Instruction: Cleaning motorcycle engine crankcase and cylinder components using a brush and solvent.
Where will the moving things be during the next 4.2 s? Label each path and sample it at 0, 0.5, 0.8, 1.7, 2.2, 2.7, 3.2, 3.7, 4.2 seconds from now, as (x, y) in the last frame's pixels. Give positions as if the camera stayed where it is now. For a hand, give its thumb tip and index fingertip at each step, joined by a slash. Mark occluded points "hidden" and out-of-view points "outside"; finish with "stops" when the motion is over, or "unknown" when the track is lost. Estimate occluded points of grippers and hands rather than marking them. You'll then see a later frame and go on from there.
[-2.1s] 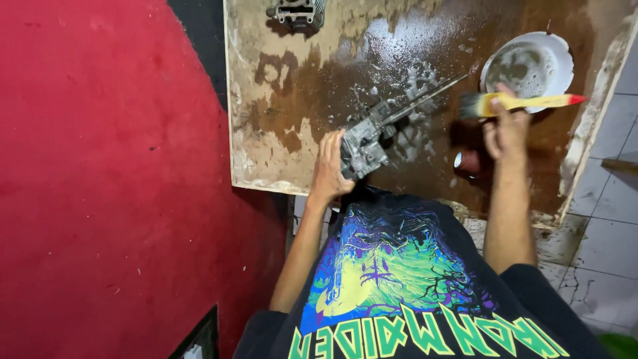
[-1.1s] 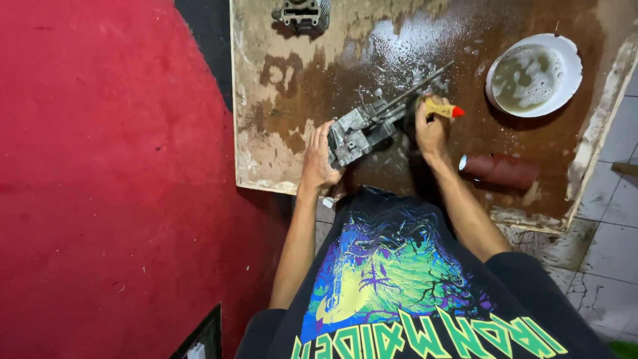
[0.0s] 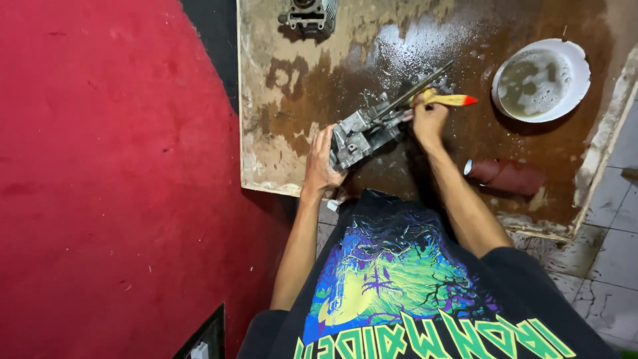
yellow paintbrush with red tip: (441, 100) (412, 104) (428, 101) (429, 96) (437, 102) stops

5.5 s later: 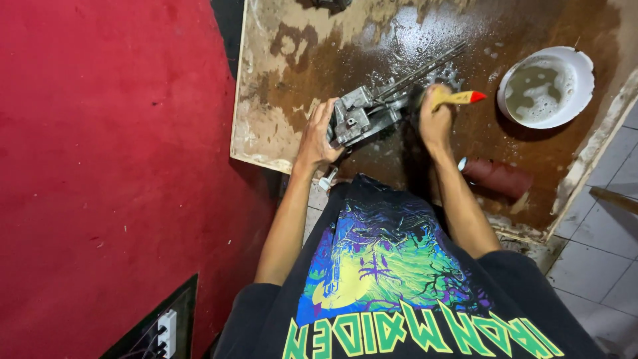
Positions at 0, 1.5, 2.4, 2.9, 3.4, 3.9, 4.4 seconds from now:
grey metal crankcase with long studs: (363, 116) (360, 121) (366, 117) (365, 118) (373, 102) stops
yellow paintbrush with red tip: (449, 98) (394, 124) (375, 144) (358, 151) (516, 116) (548, 93) (482, 106)
left hand: (343, 143)/(332, 97) (343, 144)/(330, 97) (349, 143)/(335, 96) (353, 143)/(337, 97) (362, 123)/(338, 79) (346, 118)/(321, 82) (356, 117)/(328, 81)
right hand: (424, 95)/(419, 98) (398, 110)/(398, 103) (377, 141)/(378, 135) (370, 140)/(369, 129) (486, 107)/(486, 107) (531, 100)/(537, 93) (462, 104)/(462, 98)

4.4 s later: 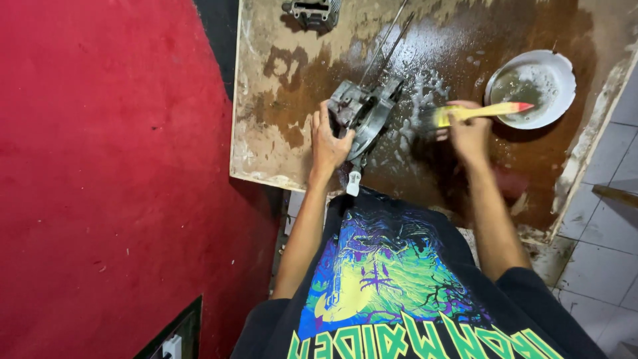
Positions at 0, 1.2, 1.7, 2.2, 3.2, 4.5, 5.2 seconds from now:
grey metal crankcase with long studs: (361, 116) (349, 124) (349, 121) (351, 120) (347, 121) (344, 127) (346, 117)
yellow paintbrush with red tip: (473, 113) (396, 110) (386, 124) (397, 115) (386, 119) (384, 110) (355, 145)
left hand: (350, 130)/(320, 98) (330, 137)/(305, 111) (332, 134)/(307, 108) (335, 135)/(312, 108) (331, 135)/(308, 109) (327, 138)/(305, 114) (329, 137)/(311, 115)
right hand: (453, 112)/(453, 105) (376, 110)/(376, 105) (372, 120)/(370, 118) (381, 113)/(379, 117) (371, 117)/(369, 121) (368, 103)/(368, 103) (339, 134)/(341, 133)

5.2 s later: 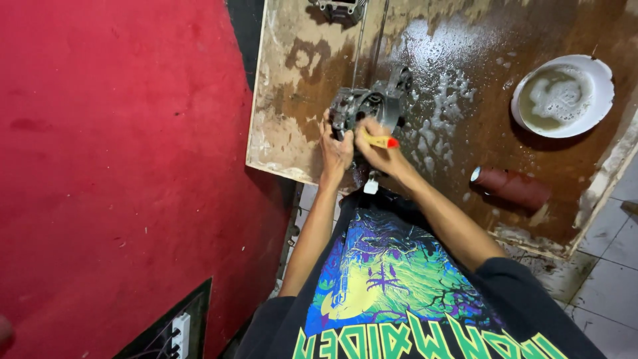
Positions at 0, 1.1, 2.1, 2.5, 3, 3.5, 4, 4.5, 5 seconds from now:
grey metal crankcase with long studs: (368, 112) (364, 122) (363, 113) (365, 111) (365, 110) (364, 113) (364, 112) (362, 113) (363, 124)
yellow paintbrush with red tip: (376, 140) (401, 82) (385, 127) (370, 151) (382, 133) (380, 139) (386, 135) (394, 124) (393, 107)
left hand: (350, 131)/(332, 108) (353, 131)/(325, 110) (339, 123)/(329, 106) (336, 120)/(332, 107) (338, 120)/(332, 105) (336, 120)/(331, 107) (337, 118)/(327, 104) (331, 124)/(321, 107) (343, 132)/(326, 108)
right hand: (360, 128)/(362, 127) (385, 80)/(379, 86) (370, 120)/(369, 122) (358, 140)/(357, 134) (365, 131)/(360, 129) (366, 143)/(362, 136) (371, 139)/(367, 129) (373, 124)/(369, 121) (365, 106)/(362, 106)

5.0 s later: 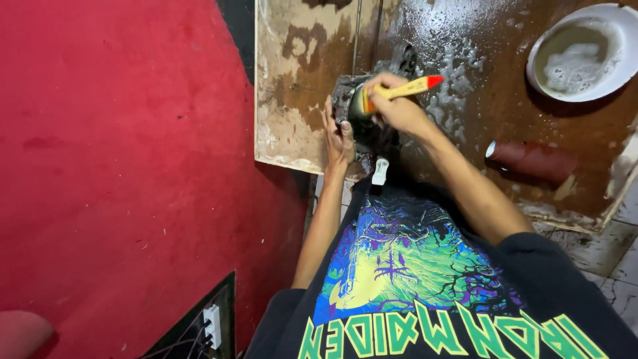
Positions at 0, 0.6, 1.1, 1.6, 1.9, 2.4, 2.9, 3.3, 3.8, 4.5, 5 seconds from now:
yellow paintbrush with red tip: (397, 92) (385, 98) (385, 99) (377, 97) (390, 66) (490, 98) (598, 62) (605, 78) (623, 89) (560, 75) (434, 57)
left hand: (346, 123)/(327, 98) (346, 109)/(331, 91) (346, 111)/(327, 92) (336, 111)/(321, 96) (346, 111)/(327, 92) (352, 114)/(326, 94) (364, 115)/(329, 94) (363, 116)/(330, 92) (361, 117)/(329, 95) (360, 119)/(329, 94) (357, 120)/(327, 93)
right hand: (367, 94)/(364, 94) (364, 86)/(364, 85) (368, 92)/(366, 86) (362, 88)/(361, 94) (371, 70)/(371, 78) (476, 96)/(476, 87) (588, 57)/(604, 55) (586, 78)/(600, 73) (604, 77)/(611, 79) (550, 61)/(535, 58) (418, 64)/(416, 54)

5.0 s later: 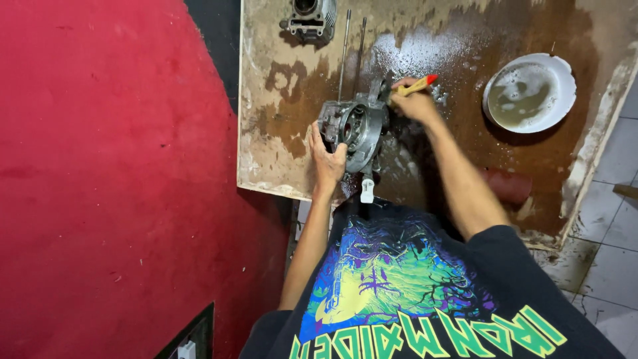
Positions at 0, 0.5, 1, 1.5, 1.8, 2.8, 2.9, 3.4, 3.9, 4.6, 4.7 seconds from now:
yellow paintbrush with red tip: (410, 89) (416, 84) (421, 83) (418, 98) (422, 88) (386, 52) (393, 54) (396, 65) (400, 89) (402, 122) (394, 122)
left hand: (341, 144)/(314, 120) (341, 144)/(315, 119) (340, 146)/(316, 121) (337, 145)/(315, 120) (338, 145)/(316, 118) (351, 144)/(318, 113) (353, 142)/(317, 113) (356, 144)/(322, 109) (345, 144)/(320, 112) (358, 138)/(324, 108) (358, 137)/(324, 107)
right hand: (396, 95)/(393, 86) (402, 95)/(403, 89) (401, 89)/(397, 82) (395, 103)/(391, 95) (401, 88)/(397, 79) (375, 69)/(382, 69) (375, 70)/(380, 71) (376, 73)/(379, 67) (386, 92)/(388, 84) (383, 119)/(387, 111) (377, 122)/(379, 118)

